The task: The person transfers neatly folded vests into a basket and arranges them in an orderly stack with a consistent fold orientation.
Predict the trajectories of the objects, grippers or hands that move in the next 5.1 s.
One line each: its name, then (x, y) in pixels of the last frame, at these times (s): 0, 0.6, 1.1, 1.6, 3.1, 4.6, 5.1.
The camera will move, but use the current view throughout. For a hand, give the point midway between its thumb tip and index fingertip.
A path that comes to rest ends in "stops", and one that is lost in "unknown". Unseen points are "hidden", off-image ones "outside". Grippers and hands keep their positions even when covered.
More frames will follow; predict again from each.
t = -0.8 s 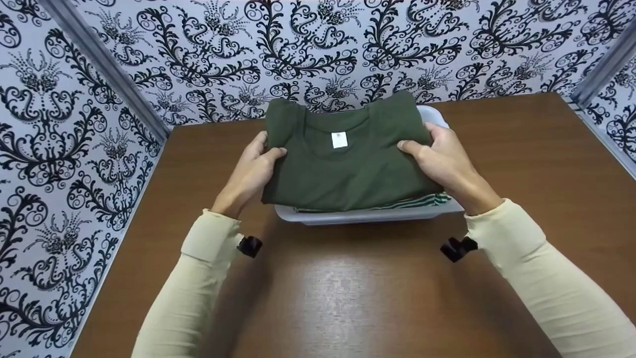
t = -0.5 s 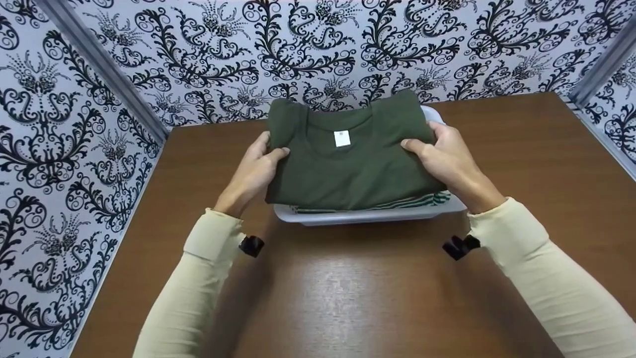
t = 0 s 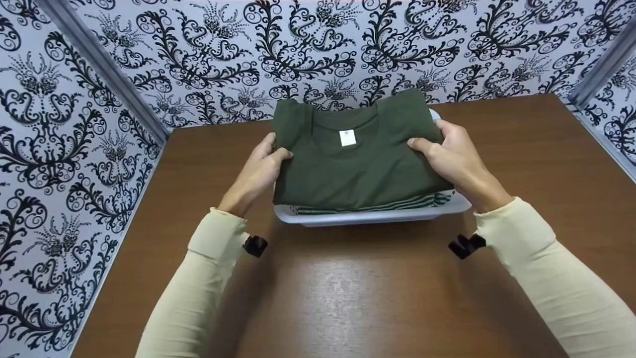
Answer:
stack of folded vests, dark green on top: (360, 158) (364, 159) (365, 158) (365, 161) (368, 166) (366, 172) (365, 173)
left hand: (292, 150) (299, 149) (301, 151) (303, 152) (310, 160) stops
right hand: (412, 138) (415, 138) (416, 136) (415, 139) (422, 152) (417, 158) (415, 159)

